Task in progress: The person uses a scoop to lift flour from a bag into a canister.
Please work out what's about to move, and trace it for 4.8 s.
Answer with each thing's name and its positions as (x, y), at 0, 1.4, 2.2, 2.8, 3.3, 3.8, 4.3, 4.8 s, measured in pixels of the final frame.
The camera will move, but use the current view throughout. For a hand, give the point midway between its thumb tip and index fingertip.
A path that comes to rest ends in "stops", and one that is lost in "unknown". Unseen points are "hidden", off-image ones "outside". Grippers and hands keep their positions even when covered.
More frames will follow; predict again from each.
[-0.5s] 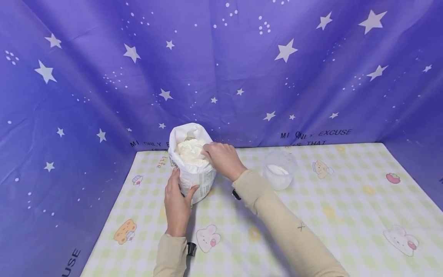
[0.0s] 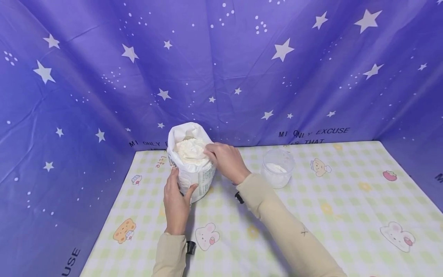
translucent plastic scoop: (198, 149) (204, 150) (211, 150) (222, 148) (233, 149) (242, 148) (253, 148) (264, 150)
right hand: (212, 155) (220, 151) (229, 151) (240, 151) (253, 152) (264, 151) (275, 153) (288, 155)

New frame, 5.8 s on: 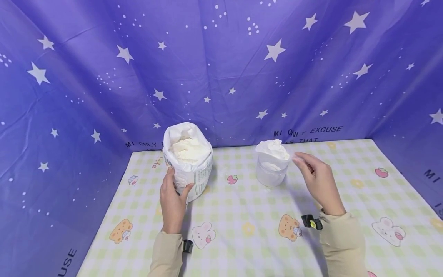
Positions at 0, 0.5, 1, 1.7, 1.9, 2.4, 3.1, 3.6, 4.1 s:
translucent plastic scoop: (276, 152) (285, 155) (287, 158) (287, 161) (287, 162) (287, 162) (285, 161) stops
right hand: (301, 156) (309, 159) (311, 163) (310, 164) (310, 164) (308, 164) (304, 162) stops

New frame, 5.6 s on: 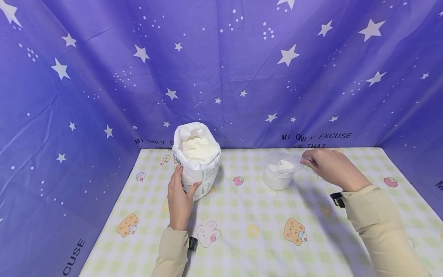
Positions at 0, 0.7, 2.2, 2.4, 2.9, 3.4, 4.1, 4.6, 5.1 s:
translucent plastic scoop: (291, 163) (291, 159) (247, 148) (244, 147) (235, 145) (223, 148) (219, 152) (218, 152) (215, 152)
right hand: (311, 165) (308, 160) (264, 148) (261, 147) (252, 146) (242, 150) (239, 156) (236, 155) (228, 153)

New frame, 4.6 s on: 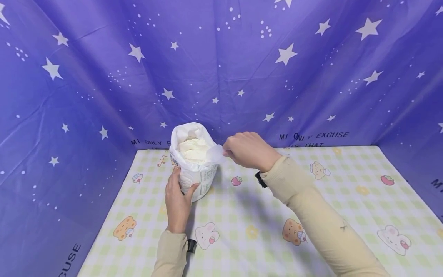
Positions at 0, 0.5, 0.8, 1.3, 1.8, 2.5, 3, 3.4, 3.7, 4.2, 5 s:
translucent plastic scoop: (216, 153) (213, 153) (211, 154) (209, 154) (207, 155) (205, 155) (203, 156) (200, 156) stops
right hand: (234, 156) (226, 153) (223, 153) (221, 155) (219, 157) (214, 158) (217, 157) (210, 159) (209, 160) (210, 161) (216, 159)

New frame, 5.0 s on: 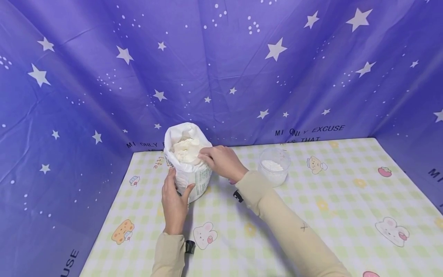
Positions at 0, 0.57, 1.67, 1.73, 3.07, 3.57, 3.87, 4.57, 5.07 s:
translucent plastic scoop: (192, 155) (195, 154) (199, 152) (199, 152) (206, 151) (211, 150) (215, 150) (227, 150) (234, 151)
right hand: (210, 159) (211, 158) (215, 152) (216, 152) (225, 152) (231, 153) (235, 152) (247, 154) (255, 156)

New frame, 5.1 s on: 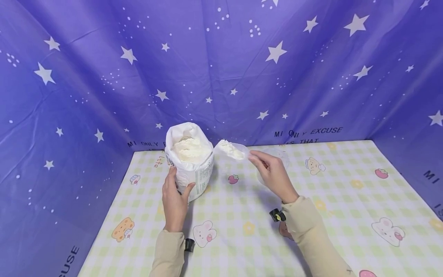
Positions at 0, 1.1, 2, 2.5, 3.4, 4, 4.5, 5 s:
translucent plastic scoop: (235, 151) (252, 150) (264, 153) (270, 153) (281, 154) (287, 156) (289, 158) (290, 161)
right hand: (255, 155) (273, 156) (286, 158) (293, 159) (305, 159) (309, 160) (311, 162) (313, 164)

